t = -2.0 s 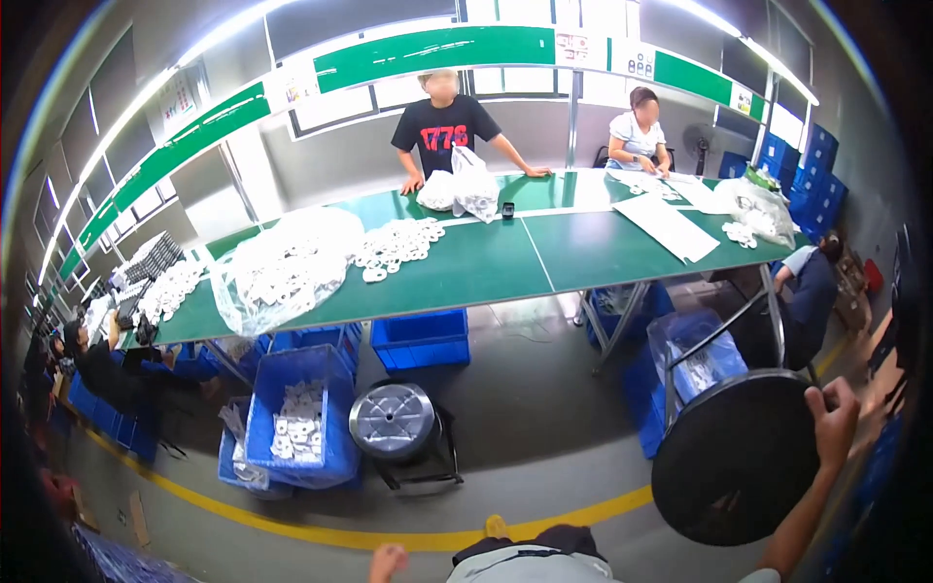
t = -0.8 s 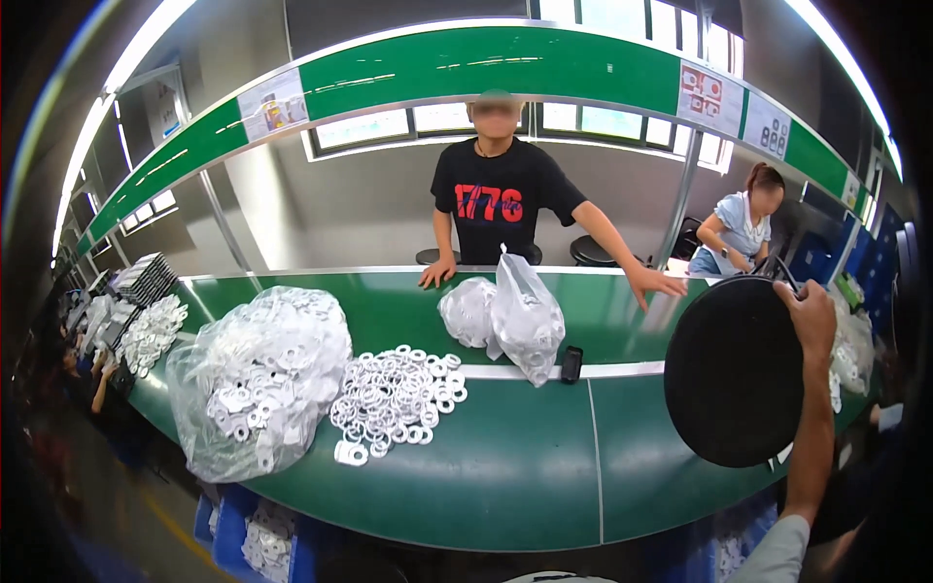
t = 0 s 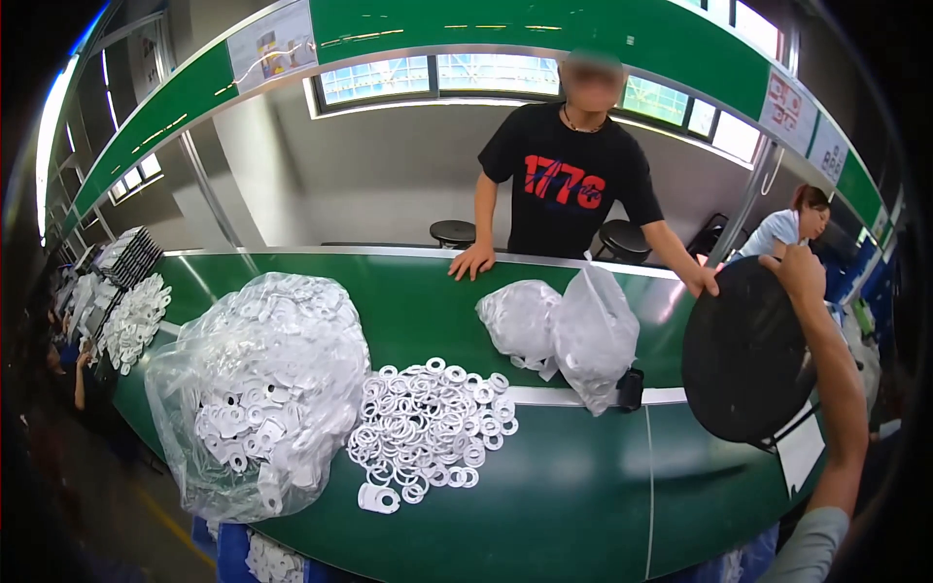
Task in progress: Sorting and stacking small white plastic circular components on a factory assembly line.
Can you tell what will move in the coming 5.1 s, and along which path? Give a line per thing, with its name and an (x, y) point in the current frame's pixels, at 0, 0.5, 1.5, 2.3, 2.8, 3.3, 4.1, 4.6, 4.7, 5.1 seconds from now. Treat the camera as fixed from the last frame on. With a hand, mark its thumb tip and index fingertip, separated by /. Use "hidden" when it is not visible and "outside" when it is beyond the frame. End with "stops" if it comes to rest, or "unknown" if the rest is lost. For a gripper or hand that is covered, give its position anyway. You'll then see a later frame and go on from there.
black round stool: (748, 351) (700, 285) (595, 336) (595, 336) hidden hidden hidden hidden hidden hidden
large clear bag of white plastic plates: (259, 394) (259, 394) (259, 394) (259, 394) (259, 394) (259, 394) (263, 405) (286, 387) (296, 370) (284, 378)
left hand: outside outside outside outside (352, 521)/(360, 513) (355, 514)/(358, 502) (254, 372)/(254, 359) (281, 280)/(289, 270) (285, 277)/(289, 273) (262, 326)/(268, 319)
right hand: (765, 259)/(790, 259) (726, 208)/(742, 208) (621, 549)/(618, 542) (580, 563)/(581, 552) (584, 560)/(593, 553) (592, 550)/(602, 545) (600, 552)/(610, 544) (601, 574)/(609, 564) (588, 575)/(599, 565) (576, 563)/(583, 557)

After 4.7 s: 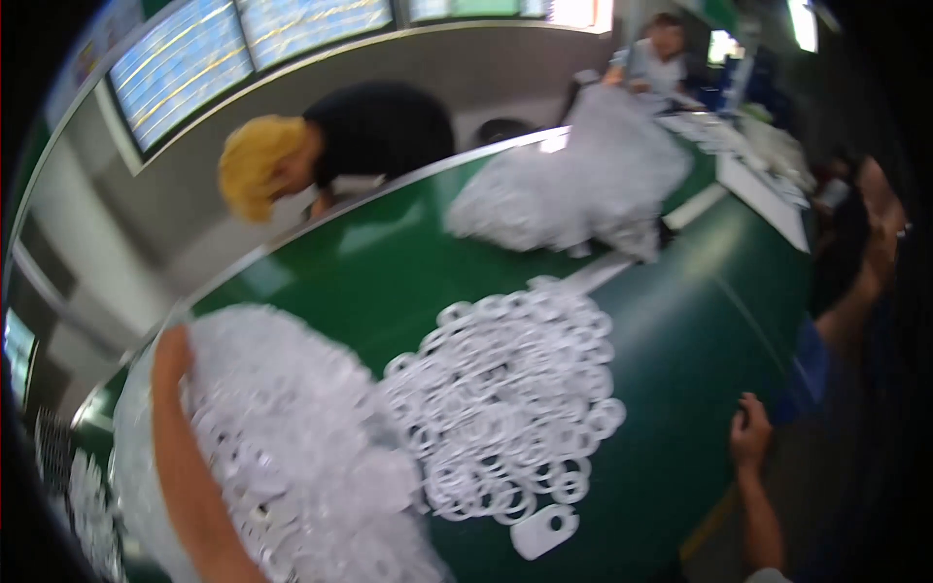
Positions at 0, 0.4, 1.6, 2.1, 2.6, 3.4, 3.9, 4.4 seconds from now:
large clear bag of white plastic plates: (270, 452) (266, 473) (278, 568) stops
white plastic plate with hole: hidden hidden hidden hidden (301, 546) (480, 568) (486, 573) (492, 558)
white plastic plate with hole: (544, 531) (544, 531) (544, 531) (544, 531) (544, 531) (544, 531) (526, 540) (498, 558)
left hand: (188, 346)/(190, 337) (191, 418)/(193, 404) outside outside (308, 555)/(277, 543) (477, 565)/(439, 551) (465, 570)/(457, 552) (455, 559)/(459, 547)
right hand: (747, 412)/(748, 396) (731, 411)/(732, 401) (730, 389)/(726, 389) (732, 383)/(731, 373) (729, 389)/(729, 379) (620, 479)/(616, 471) (550, 528)/(545, 519) (556, 484)/(555, 474)

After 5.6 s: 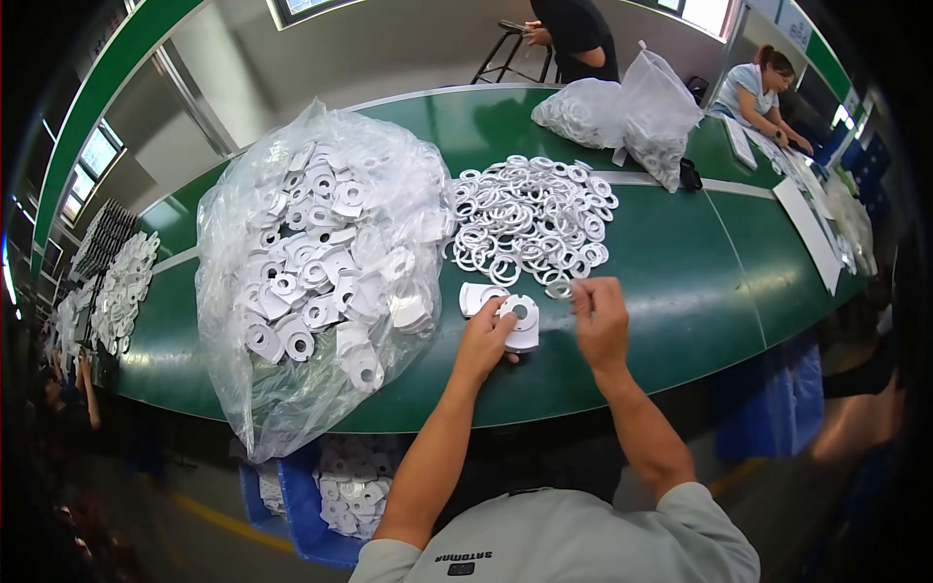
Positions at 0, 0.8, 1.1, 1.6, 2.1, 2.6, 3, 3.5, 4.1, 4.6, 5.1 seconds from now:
white plastic plate with hole: (519, 322) (525, 327) (518, 327) (534, 325) (524, 346) (508, 319) (512, 314) (440, 297) (451, 298) (507, 312) (508, 311)
white plastic ring: (560, 289) (531, 323) (525, 332) (549, 328) (539, 334) hidden hidden hidden hidden hidden hidden
white plastic ring: hidden hidden hidden hidden hidden (594, 255) (595, 260) (599, 275) stops
left hand: (513, 313)/(516, 302) (516, 335)/(516, 324) (516, 331)/(512, 300) (538, 352)/(545, 315) (528, 342)/(524, 333) (509, 312)/(509, 301) (513, 313)/(512, 297) (441, 296)/(431, 283) (444, 295)/(439, 285) (507, 309)/(505, 297) (509, 310)/(507, 297)
right hand: (582, 285)/(584, 284) (548, 329)/(547, 320) (544, 340)/(539, 331) (551, 324)/(552, 308) (545, 329)/(547, 315) (595, 265)/(599, 256) (600, 263)/(606, 264) (536, 294)/(539, 285) (525, 315)/(527, 306) (562, 291)/(571, 284) (573, 270)/(577, 262)

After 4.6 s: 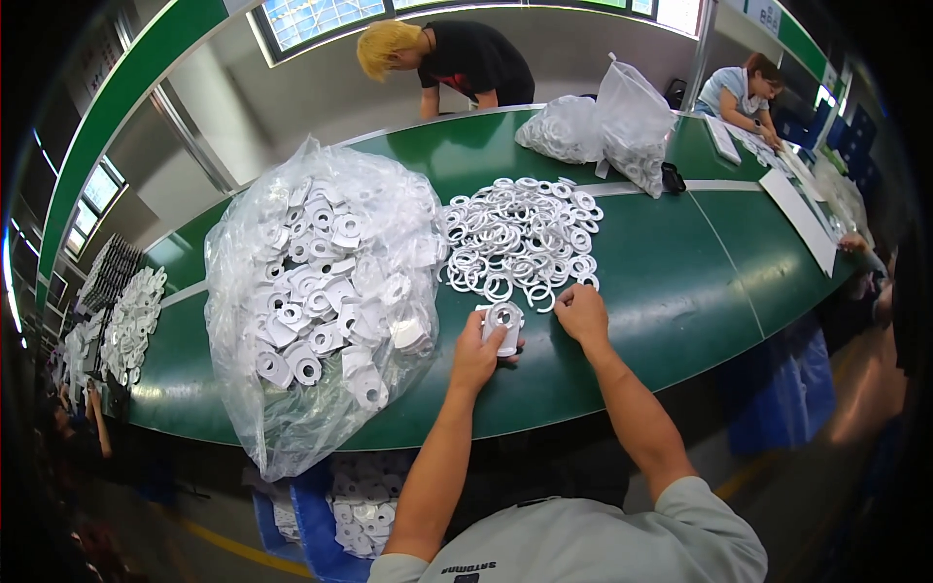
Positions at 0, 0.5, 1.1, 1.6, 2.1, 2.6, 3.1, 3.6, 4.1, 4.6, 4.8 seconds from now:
white plastic ring: hidden hidden (591, 278) (510, 314) (509, 315) (511, 319) (507, 318) stops
left hand: (502, 325)/(500, 314) (504, 326)/(502, 315) (504, 324)/(502, 314) (485, 314)/(500, 310) (492, 317)/(501, 312) (490, 315)/(506, 314) (489, 317)/(502, 314) (483, 311)/(496, 309) (481, 311)/(496, 308) (486, 314)/(495, 309) (491, 316)/(496, 309)
right hand: (555, 305)/(563, 297) (563, 284)/(567, 276) (583, 277)/(594, 274) (532, 304)/(530, 307) (520, 322)/(526, 326) (527, 309)/(530, 318) (523, 309)/(527, 321) (525, 303)/(526, 313) (511, 311)/(521, 322) (507, 325)/(519, 317) (507, 328)/(515, 325)

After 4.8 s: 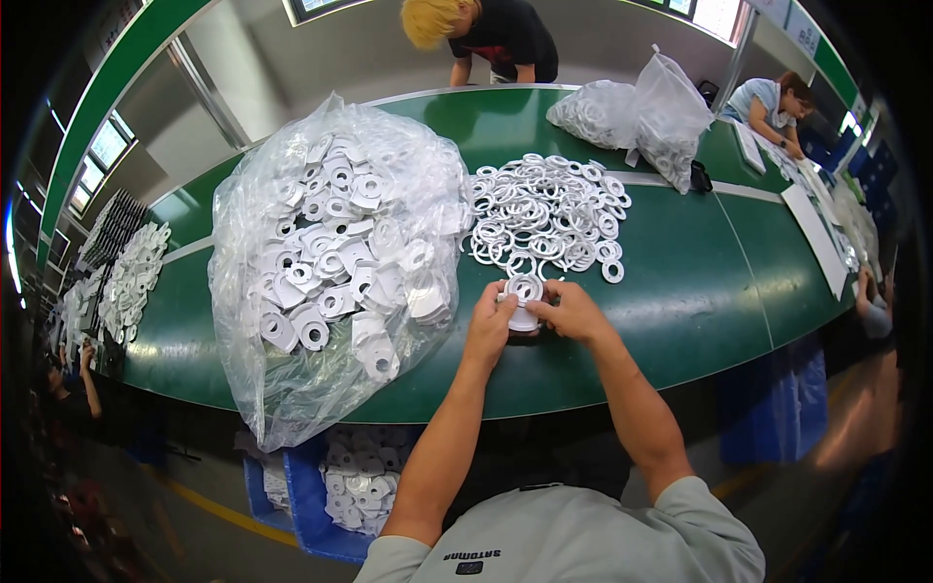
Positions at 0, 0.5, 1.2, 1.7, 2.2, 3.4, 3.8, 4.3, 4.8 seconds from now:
white plastic plate with hole: (523, 305) (522, 306) (521, 305) (523, 317) (527, 318) (522, 325) (396, 447) hidden hidden
white plastic plate with hole: hidden hidden hidden hidden hidden (308, 331) (308, 331) (311, 329) (473, 304)
white plastic ring: (525, 290) (524, 293) (524, 294) (529, 307) (533, 309) (526, 319) (407, 444) hidden hidden
left hand: (512, 292)/(517, 285) (511, 292)/(519, 285) (512, 295)/(516, 285) (513, 297)/(525, 288) (519, 300)/(529, 291) (522, 312)/(523, 313) (395, 428)/(393, 420) (315, 332)/(297, 308) (466, 308)/(451, 293)
right hand: (528, 306)/(535, 303) (529, 300)/(533, 311) (524, 311)/(535, 316) (546, 298)/(541, 306) (545, 307)/(543, 312) (533, 311)/(540, 313) (583, 302)/(577, 313) (580, 307)/(579, 321) (618, 272)/(620, 272)

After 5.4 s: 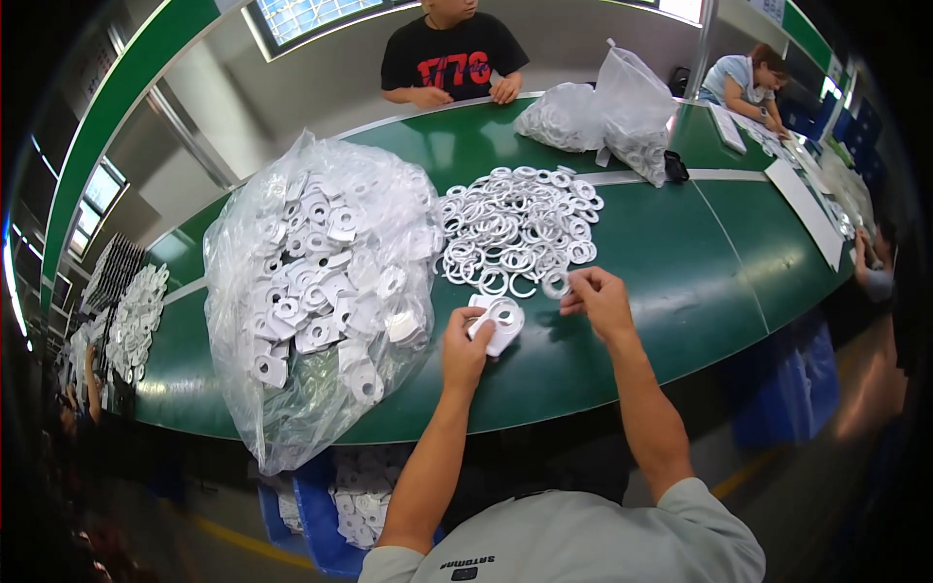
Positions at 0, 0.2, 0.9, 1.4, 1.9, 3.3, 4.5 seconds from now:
white plastic ring: (555, 284) (519, 314) hidden hidden hidden hidden hidden
white plastic ring: hidden hidden hidden (563, 260) (548, 263) (506, 305) (508, 311)
left hand: (488, 321)/(480, 311) (504, 325)/(499, 312) (475, 303)/(480, 300) (478, 306)/(483, 302) (479, 304)/(485, 301) (478, 303)/(502, 299) (502, 321)/(502, 307)
right hand: (574, 274)/(570, 282) (533, 302)/(536, 306) (532, 292)/(533, 283) (559, 256)/(563, 259) (561, 263)/(550, 257) (521, 299)/(525, 300) (507, 330)/(516, 318)

